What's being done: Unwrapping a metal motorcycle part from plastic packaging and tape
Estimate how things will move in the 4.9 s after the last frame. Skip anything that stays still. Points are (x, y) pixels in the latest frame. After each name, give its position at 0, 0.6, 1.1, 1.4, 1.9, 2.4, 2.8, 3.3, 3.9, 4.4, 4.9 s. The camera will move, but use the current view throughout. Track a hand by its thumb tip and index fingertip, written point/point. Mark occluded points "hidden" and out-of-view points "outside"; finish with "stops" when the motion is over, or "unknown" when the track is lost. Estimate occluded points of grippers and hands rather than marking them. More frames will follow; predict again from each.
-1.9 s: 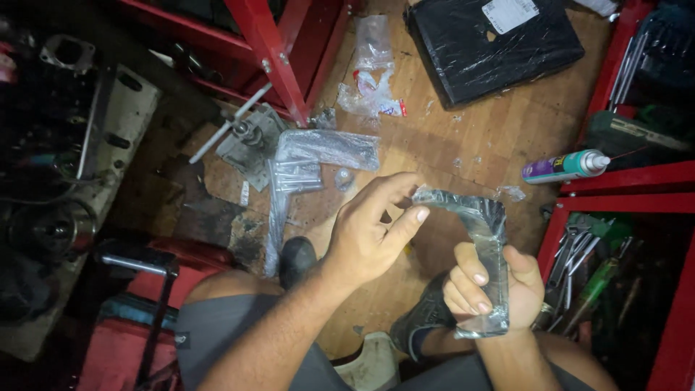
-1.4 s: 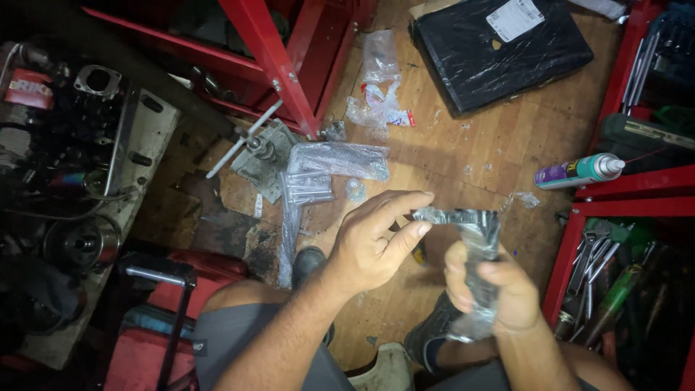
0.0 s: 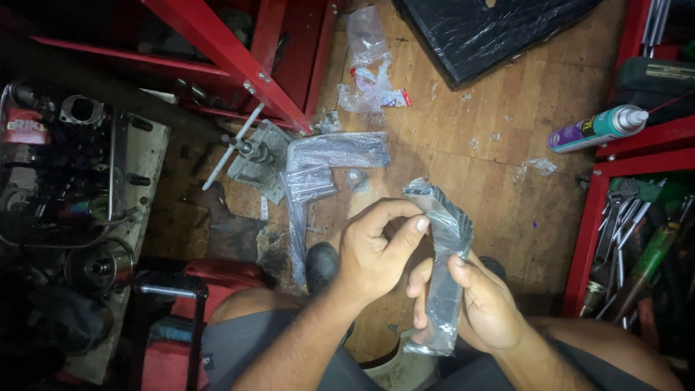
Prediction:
bent black metal bracket wrapped in clear plastic: (447, 255) (434, 253) (431, 254) (432, 255) (459, 265) (456, 279) (436, 226) (438, 219) (444, 224) stops
left hand: (421, 221)/(418, 213) (422, 219)/(421, 219) (419, 217)/(417, 225) (420, 218)/(417, 224) (435, 242)/(428, 187) (415, 225)/(459, 225) (414, 214)/(419, 203) (428, 223)/(429, 211) (441, 233)/(436, 217) (433, 232)/(435, 219) (445, 236)/(434, 213)
right hand: (453, 260)/(415, 286) (441, 258)/(409, 270) (439, 262)/(425, 232) (439, 262)/(419, 237) (467, 251)/(445, 310) (471, 255)/(449, 321) (466, 233)/(457, 219) (449, 231)/(441, 224) (458, 242)/(472, 242) (450, 242)/(441, 236) (459, 246)/(450, 236)

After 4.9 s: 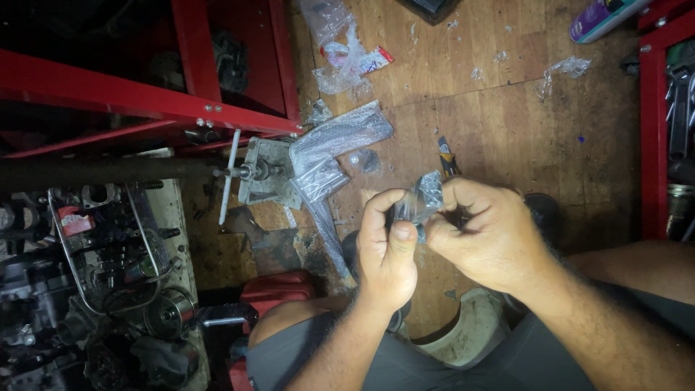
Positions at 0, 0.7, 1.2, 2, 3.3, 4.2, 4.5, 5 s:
bent black metal bracket wrapped in clear plastic: (413, 211) (415, 213) (409, 214) (409, 217) (405, 262) (399, 281) (415, 271) (414, 252)
left hand: (403, 227)/(403, 196) (392, 224)/(409, 202) (386, 216)/(407, 195) (384, 214)/(405, 195) (360, 204)/(405, 211) (402, 225)/(417, 199) (447, 301)/(417, 229) (435, 287)/(402, 230)
right hand: (439, 223)/(426, 216) (434, 216)/(435, 218) (423, 218)/(423, 213) (431, 205)/(437, 208) (434, 214)/(434, 185) (439, 188)/(435, 189) (475, 147)/(465, 166) (442, 210)/(450, 220)

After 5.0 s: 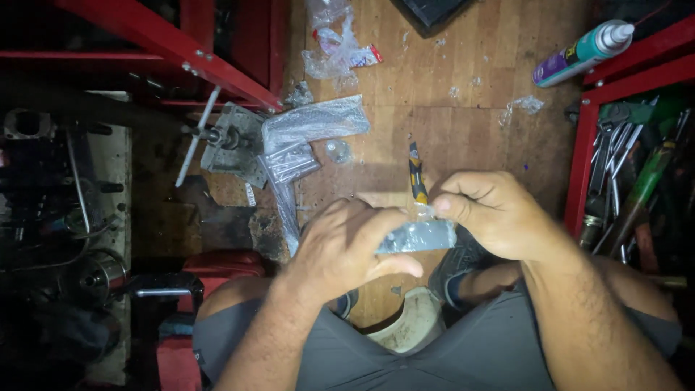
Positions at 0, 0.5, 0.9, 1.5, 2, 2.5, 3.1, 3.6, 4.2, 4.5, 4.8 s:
bent black metal bracket wrapped in clear plastic: (404, 237) (410, 234) (403, 229) (398, 227) (382, 205) (380, 220) (413, 218) (402, 220) (398, 215) (402, 206) (421, 206)
left hand: (423, 270)/(406, 210) (424, 264)/(405, 222) (418, 256)/(389, 241) (416, 253)/(377, 240) (397, 233)/(344, 195) (347, 187)/(388, 167) (322, 199)/(323, 156) (369, 221)/(372, 223) (361, 212)/(366, 211) (371, 217)/(369, 222) (388, 238)/(388, 240)
right hand: (432, 203)/(436, 214) (467, 203)/(460, 189) (450, 232)/(439, 216) (446, 239)/(429, 193) (393, 258)/(396, 217) (396, 237)/(404, 230) (399, 229)/(398, 226) (407, 224)/(400, 222) (407, 218)/(402, 217) (401, 217)/(404, 218) (412, 224)/(414, 208)

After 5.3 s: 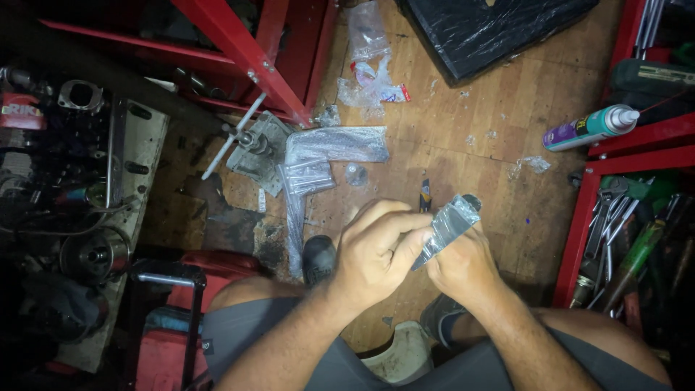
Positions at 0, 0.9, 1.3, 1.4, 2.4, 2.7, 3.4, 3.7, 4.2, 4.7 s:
bent black metal bracket wrapped in clear plastic: (445, 231) (427, 226) (455, 196) (455, 203) (438, 209) (441, 209) (436, 210) (442, 203) (444, 201) (450, 193)
left hand: (423, 229)/(430, 217) (409, 209)/(411, 212) (387, 206)/(393, 206) (394, 202)/(405, 199) (422, 205)/(414, 212) (420, 202)/(420, 192) (422, 202)/(419, 203) (425, 205)/(422, 204) (427, 205)/(421, 205) (453, 247)/(453, 235)
right hand: (431, 236)/(428, 243) (425, 244)/(430, 246) (447, 228)/(457, 223) (437, 230)/(447, 224) (435, 239)/(443, 236) (437, 241)/(444, 232) (439, 243)/(443, 234) (442, 239)/(446, 229) (443, 240)/(447, 229) (441, 234)/(450, 229)

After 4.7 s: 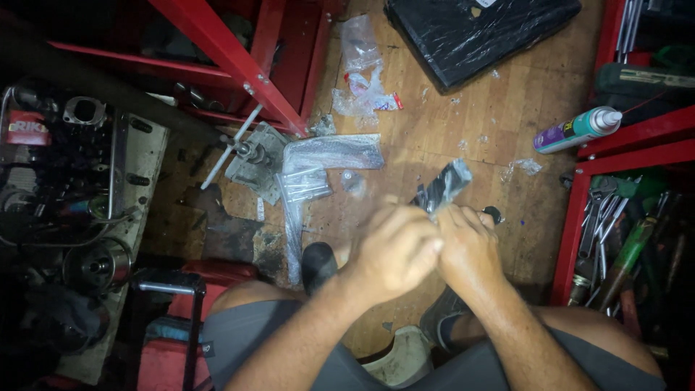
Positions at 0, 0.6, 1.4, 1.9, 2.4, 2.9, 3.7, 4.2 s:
bent black metal bracket wrapped in clear plastic: (440, 193) (457, 220) (437, 232) (428, 231) (429, 223) (420, 217) (426, 213) (405, 216)
left hand: (441, 242)/(441, 231) (452, 250)/(441, 250) (442, 245)/(418, 252) (459, 282)/(448, 283) (452, 248)/(418, 237) (476, 260)/(461, 269) (417, 200)/(428, 202) (384, 194)/(403, 205)
right hand: (435, 235)/(442, 229) (423, 235)/(433, 235) (413, 240)/(418, 237) (414, 243)/(422, 242) (425, 234)/(425, 238) (436, 225)/(431, 236) (412, 251)/(407, 233) (438, 240)/(452, 195)

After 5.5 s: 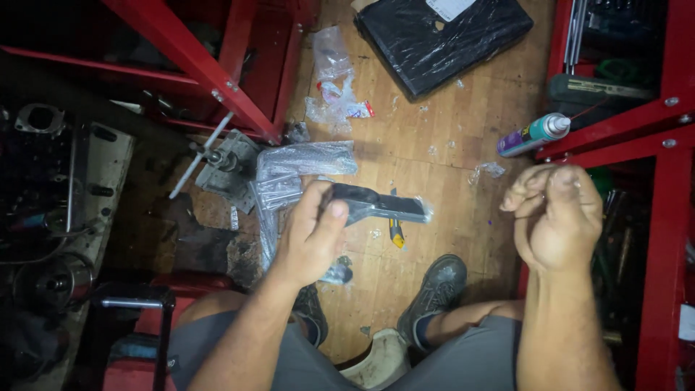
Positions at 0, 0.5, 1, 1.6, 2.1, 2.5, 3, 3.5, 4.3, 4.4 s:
bent black metal bracket wrapped in clear plastic: (353, 209) (372, 235) (383, 245) (399, 263) (391, 245) (389, 251) (388, 242) (308, 196) (319, 215) (319, 220)
left hand: (341, 204)/(343, 208) (367, 261)/(350, 217) (380, 278)/(363, 239) (377, 256)/(385, 264) (383, 251)/(367, 241) (385, 255)/(367, 245) (368, 238)/(366, 241) (288, 198)/(292, 182) (273, 196)/(337, 208) (272, 196)/(337, 216)
right hand: (563, 176)/(539, 193) (458, 233)/(440, 217) (449, 213)/(446, 214) (447, 219)/(443, 212) (475, 220)/(469, 219) (480, 225)/(477, 225) (474, 211)/(468, 210) (437, 223)/(434, 215) (382, 278)/(375, 249) (377, 288)/(375, 262)

